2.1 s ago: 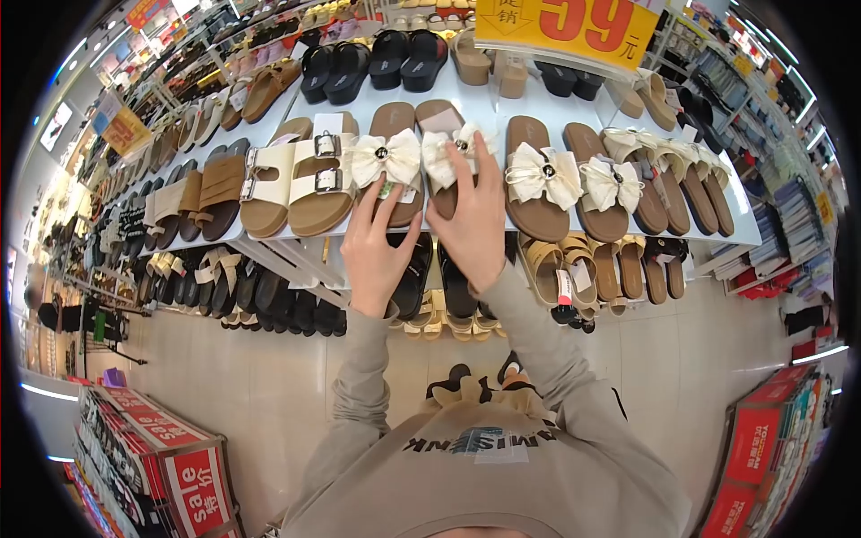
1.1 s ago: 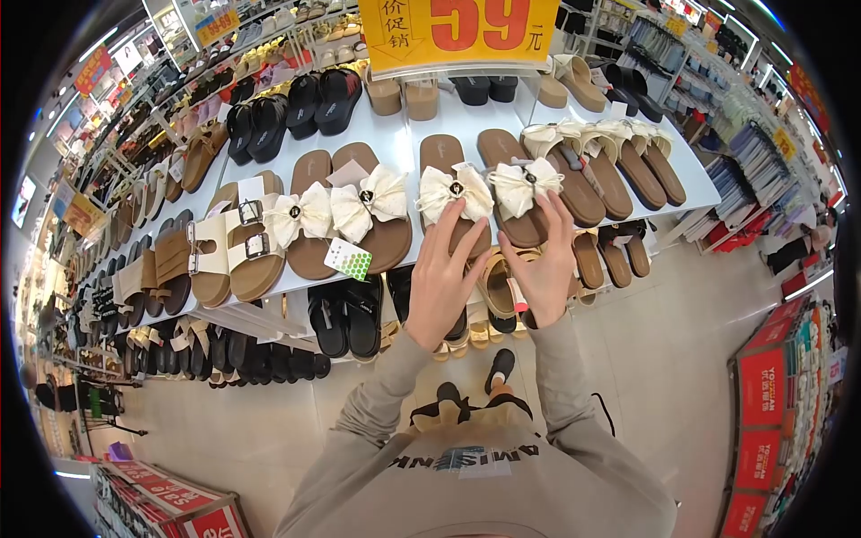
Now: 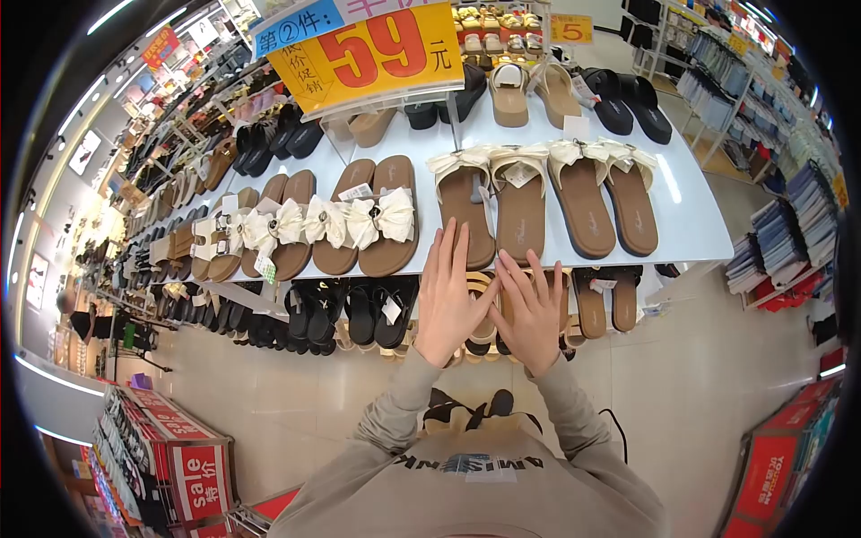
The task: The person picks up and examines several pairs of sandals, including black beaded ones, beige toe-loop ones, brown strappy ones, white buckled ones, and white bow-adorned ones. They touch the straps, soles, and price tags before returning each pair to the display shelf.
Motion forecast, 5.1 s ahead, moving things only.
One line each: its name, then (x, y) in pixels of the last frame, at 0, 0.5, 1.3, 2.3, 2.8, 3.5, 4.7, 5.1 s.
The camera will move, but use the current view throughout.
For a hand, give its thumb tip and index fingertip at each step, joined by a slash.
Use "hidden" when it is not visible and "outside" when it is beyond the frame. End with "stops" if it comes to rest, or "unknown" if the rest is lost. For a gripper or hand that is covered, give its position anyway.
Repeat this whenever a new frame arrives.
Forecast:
brown slide sandal with white bow: (465, 208) (466, 207) (456, 222) (455, 272) (457, 270) (453, 267) (457, 265) (451, 279)
brown slide sandal with white bow: (519, 204) (535, 197) (510, 245) (514, 268) stops
left hand: (496, 278)/(468, 226) (498, 243)/(455, 209) (479, 276)/(450, 247) (489, 332)/(424, 307) (456, 335)/(461, 313) (486, 340)/(479, 324) (496, 336)/(479, 320) (500, 334)/(489, 319)
right hand: (493, 305)/(503, 263) (521, 293)/(537, 253) (533, 296)/(552, 259) (532, 294)/(501, 296) (541, 292)/(503, 290) (542, 307)/(507, 316) (496, 249)/(512, 172) (453, 263)/(455, 195)

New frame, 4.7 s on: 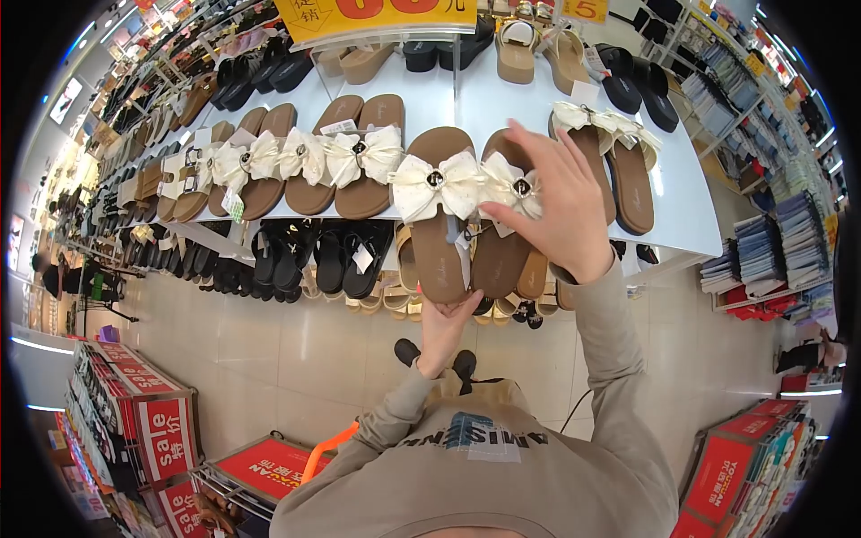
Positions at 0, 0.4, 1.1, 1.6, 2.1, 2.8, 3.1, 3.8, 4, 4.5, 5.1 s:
brown slide sandal with white bow: (440, 215) (435, 229) (438, 226) (434, 228) (463, 139) (534, 192) (515, 164) (512, 158) stops
brown slide sandal with white bow: (506, 215) (508, 222) (505, 231) (507, 229) (476, 221) (474, 206) (456, 179) (452, 173) (448, 159) stops
left hand: (476, 295)/(459, 276) (480, 293)/(469, 276) (424, 287)/(449, 270) (469, 300)/(453, 274) (416, 204)/(390, 161) (493, 118)/(487, 105) (442, 90)/(429, 73) (424, 194)/(447, 139) (428, 177)/(443, 122) (469, 204)/(455, 143) (469, 247)/(462, 194)
right hand: (493, 200)/(524, 120) (443, 210)/(454, 137) (452, 188)/(465, 145) (454, 184)/(452, 155) (588, 165)/(562, 146) (570, 251)/(544, 219) (560, 193)/(529, 168) (541, 208)/(516, 180) (525, 203)/(502, 178) (532, 203)/(503, 169) (566, 248)/(601, 229)

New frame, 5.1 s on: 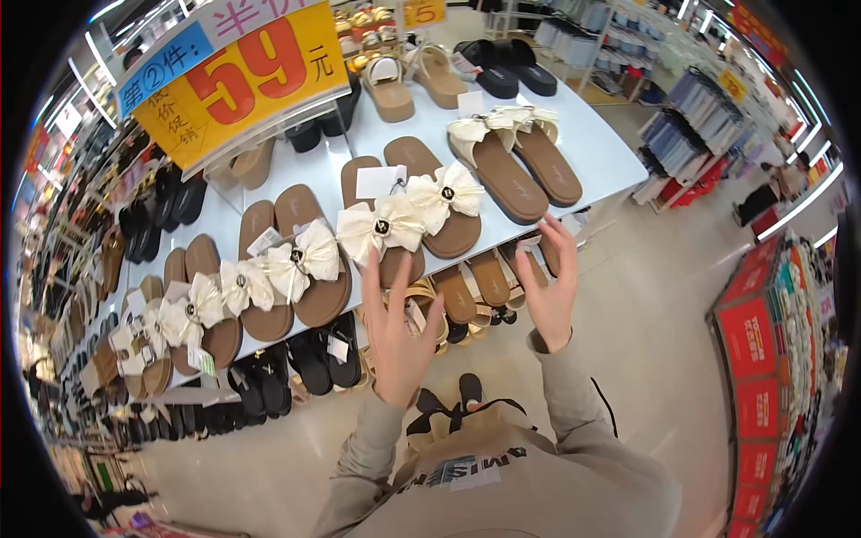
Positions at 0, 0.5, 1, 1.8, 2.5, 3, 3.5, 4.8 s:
brown slide sandal with white bow and price tag: (499, 169) (491, 164) (574, 222) (588, 283) (636, 289) (642, 287) (615, 271) (626, 248)
left hand: (441, 300)/(414, 258) (439, 403)/(438, 385) (550, 320)/(518, 271) (651, 301)/(627, 233) (658, 304)/(629, 236) (666, 304)/(633, 237) (616, 265)/(583, 203) (651, 294)/(576, 280)
right hand: (523, 255)/(545, 223) (491, 191)/(507, 146) (588, 293)/(600, 228) (557, 339)/(548, 307) (651, 322)/(636, 335) (650, 317)/(625, 325) (609, 338)/(621, 270) (661, 232)/(616, 216)

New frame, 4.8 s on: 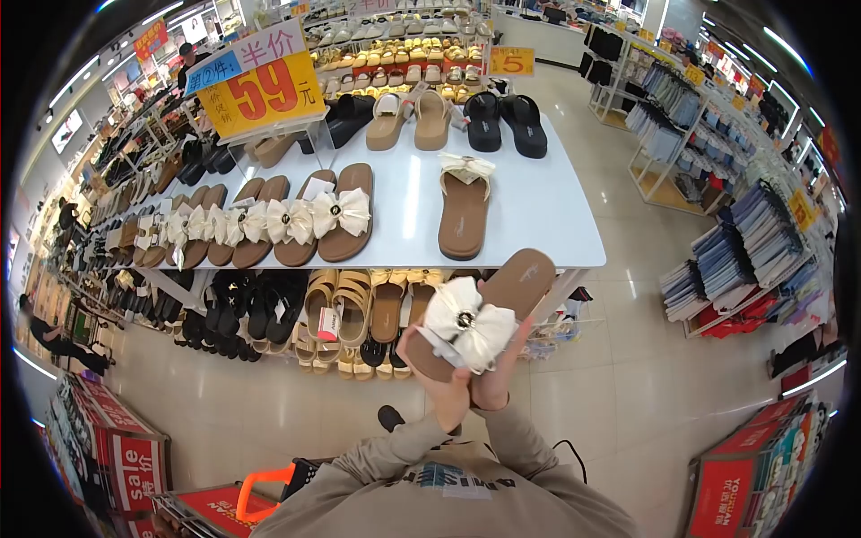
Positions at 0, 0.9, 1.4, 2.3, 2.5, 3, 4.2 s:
brown slide sandal with white bow and price tag: (478, 316) (523, 239) (525, 228) stops
brown slide sandal with white bow and green tag: (464, 207) (455, 207) (430, 291) (432, 322) (432, 321) (439, 321) (447, 327)
left hand: (459, 369)/(413, 324) (468, 246)/(432, 190) (392, 359)/(398, 306) (381, 354)/(448, 347) (381, 350)/(448, 346) (387, 357)/(456, 350) (400, 356)/(464, 348)
right hand: (542, 318)/(501, 284) (553, 288)/(499, 291) (503, 295)/(496, 256) (501, 261)/(464, 236) (506, 260)/(464, 234) (513, 261)/(468, 234) (479, 263)/(473, 243)

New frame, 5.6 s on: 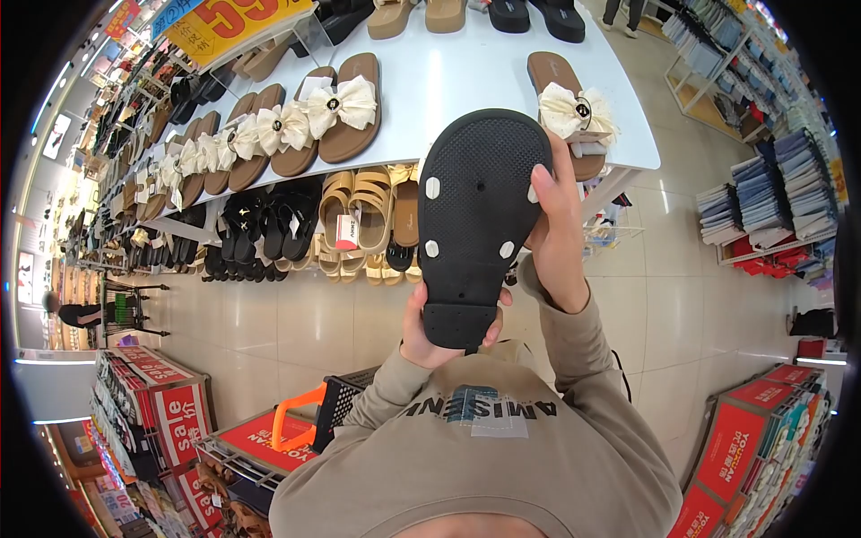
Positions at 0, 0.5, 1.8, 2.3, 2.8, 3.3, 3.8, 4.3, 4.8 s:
brown slide sandal with white bow and price tag: (568, 114) (568, 114) (568, 114) (565, 112) (514, 92) stops
brown slide sandal with white bow and green tag: (476, 226) (493, 237) (481, 137) (464, 107) (455, 90) stops
left hand: (407, 276)/(497, 268) (466, 303)/(433, 251) (450, 154)/(440, 98) (474, 173)/(452, 123) (475, 155)/(458, 128) (450, 338)/(450, 320) (433, 338)/(433, 321) (349, 340)/(351, 319) (274, 345)/(272, 328)
right hand: (536, 163)/(519, 126) (580, 206)/(521, 145) (442, 200)/(493, 159) (540, 168)/(601, 126) (502, 134)/(543, 87) (514, 329)/(521, 309) (494, 327)/(500, 308) (401, 323)/(409, 308) (298, 336)/(302, 321)

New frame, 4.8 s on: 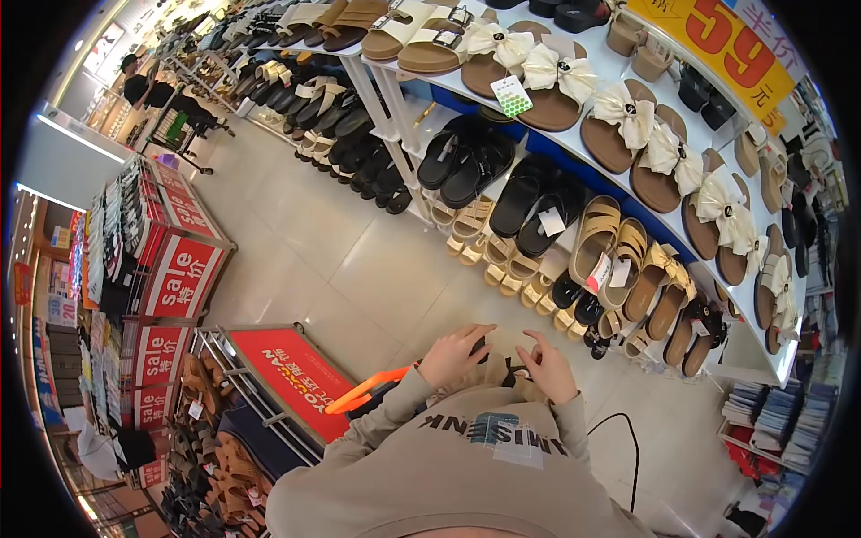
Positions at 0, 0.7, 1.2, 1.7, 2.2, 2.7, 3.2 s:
left hand: (493, 348)/(497, 326) (553, 376)/(563, 356) (650, 435)/(661, 417) (656, 427)/(665, 407) (653, 417)/(662, 397) (608, 328)/(630, 309) (535, 258)/(536, 247)
right hand: (522, 352)/(528, 335) (583, 389)/(590, 378) (665, 422)/(669, 411) (662, 421)/(663, 408) (661, 399)/(664, 383) (617, 316)/(624, 303) (573, 263)/(581, 252)

